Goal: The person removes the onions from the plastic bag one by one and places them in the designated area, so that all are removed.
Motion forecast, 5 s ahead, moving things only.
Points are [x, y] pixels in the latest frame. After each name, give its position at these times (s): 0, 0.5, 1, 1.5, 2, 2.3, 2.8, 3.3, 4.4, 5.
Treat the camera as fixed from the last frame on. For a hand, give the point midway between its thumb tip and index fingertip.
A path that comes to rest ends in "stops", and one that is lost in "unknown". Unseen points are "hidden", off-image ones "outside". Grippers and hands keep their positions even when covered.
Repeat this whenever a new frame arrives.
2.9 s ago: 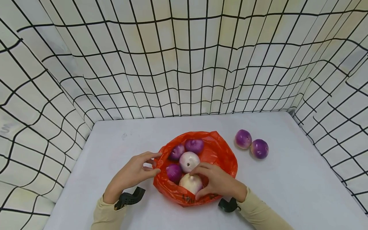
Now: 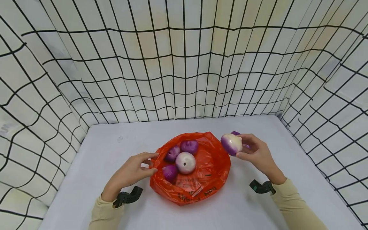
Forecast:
cream and purple onion: [232, 144] [243, 140] [257, 138] [266, 143] [268, 147] [268, 148] [267, 149] [268, 150] stops
right hand: [229, 145] [240, 141] [253, 140] [261, 145] [264, 149] [263, 150] [263, 151] [266, 151] [253, 140] [233, 138]

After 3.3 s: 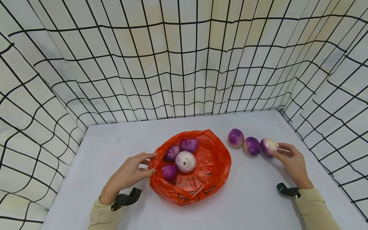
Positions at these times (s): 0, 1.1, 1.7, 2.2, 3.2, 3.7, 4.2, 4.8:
right hand: [267, 148] [254, 138] [233, 136] [216, 134] [179, 151] [178, 157] [177, 160] [177, 163]

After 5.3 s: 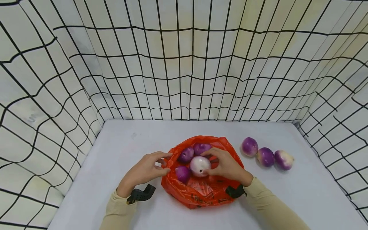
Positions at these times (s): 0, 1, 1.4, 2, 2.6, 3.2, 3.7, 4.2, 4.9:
round white onion: [200, 166] [217, 158] [228, 157] [247, 152] [272, 147] [288, 149] [287, 161] [281, 171] [278, 174]
right hand: [195, 164] [213, 156] [223, 154] [244, 151] [268, 146] [284, 150] [282, 160] [277, 169] [275, 172]

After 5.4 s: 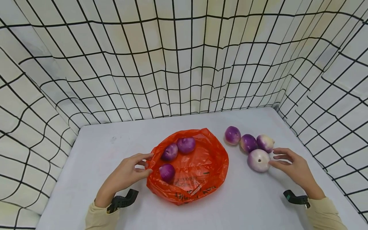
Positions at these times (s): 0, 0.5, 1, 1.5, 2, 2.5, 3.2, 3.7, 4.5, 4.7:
right hand: [264, 156] [260, 148] [242, 142] [227, 137] [210, 136] [191, 142] [168, 154] [159, 166] [156, 175] [156, 175]

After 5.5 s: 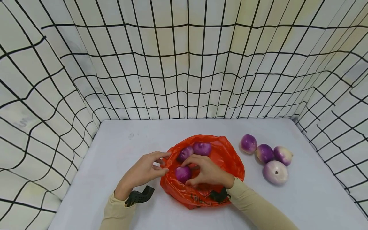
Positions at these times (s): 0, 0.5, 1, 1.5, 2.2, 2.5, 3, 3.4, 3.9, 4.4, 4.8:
deep purple onion: [183, 174] [187, 172] [196, 168] [206, 164] [222, 158] [230, 155] [238, 153] [245, 152] [253, 152] [251, 152] [250, 154]
right hand: [177, 175] [182, 170] [191, 167] [202, 164] [218, 158] [226, 156] [235, 153] [242, 152] [249, 153] [247, 153] [244, 154]

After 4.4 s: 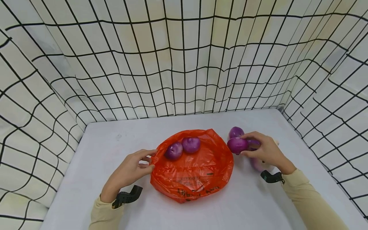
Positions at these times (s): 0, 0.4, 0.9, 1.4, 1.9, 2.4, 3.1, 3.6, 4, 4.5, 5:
deep purple onion: [237, 145] [237, 147] [237, 151] [239, 154] [242, 155] [239, 157] [239, 157] [239, 157] hidden hidden hidden
right hand: [234, 146] [231, 147] [230, 151] [232, 153] [232, 150] [228, 145] [207, 141] [194, 140] [187, 142] [183, 143] [182, 143]

